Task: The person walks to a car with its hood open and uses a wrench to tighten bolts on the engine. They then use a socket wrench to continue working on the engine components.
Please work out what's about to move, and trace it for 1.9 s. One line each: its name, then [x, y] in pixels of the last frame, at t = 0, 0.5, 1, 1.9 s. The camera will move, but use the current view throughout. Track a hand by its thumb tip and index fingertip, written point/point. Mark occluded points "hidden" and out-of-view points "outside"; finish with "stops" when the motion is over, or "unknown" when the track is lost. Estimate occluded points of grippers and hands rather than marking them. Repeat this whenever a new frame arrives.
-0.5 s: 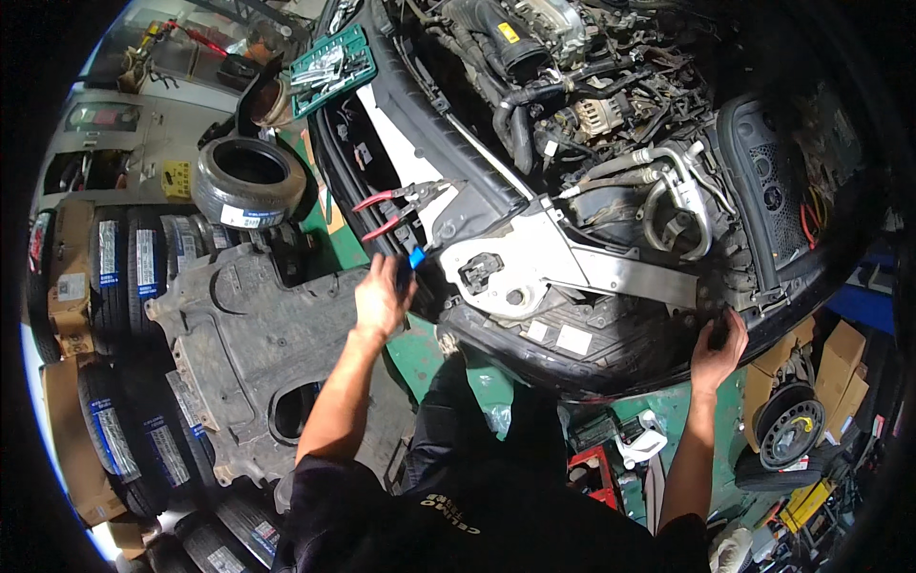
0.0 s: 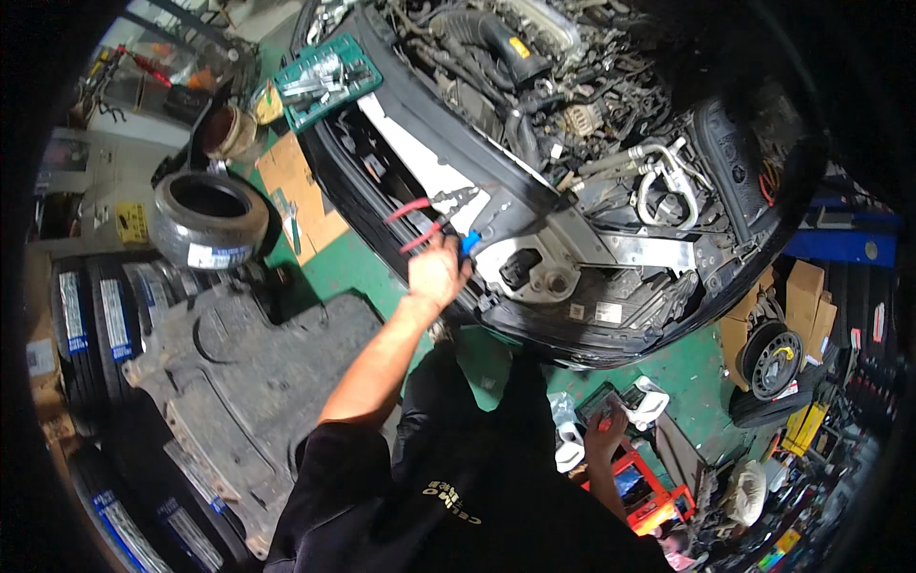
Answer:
left hand: [465, 265]/[452, 244] [430, 295]/[425, 268] [298, 326]/[298, 330] [220, 111]/[223, 114]
right hand: [601, 411]/[612, 400] [554, 408]/[561, 402] [397, 258]/[399, 255] [232, 58]/[240, 58]

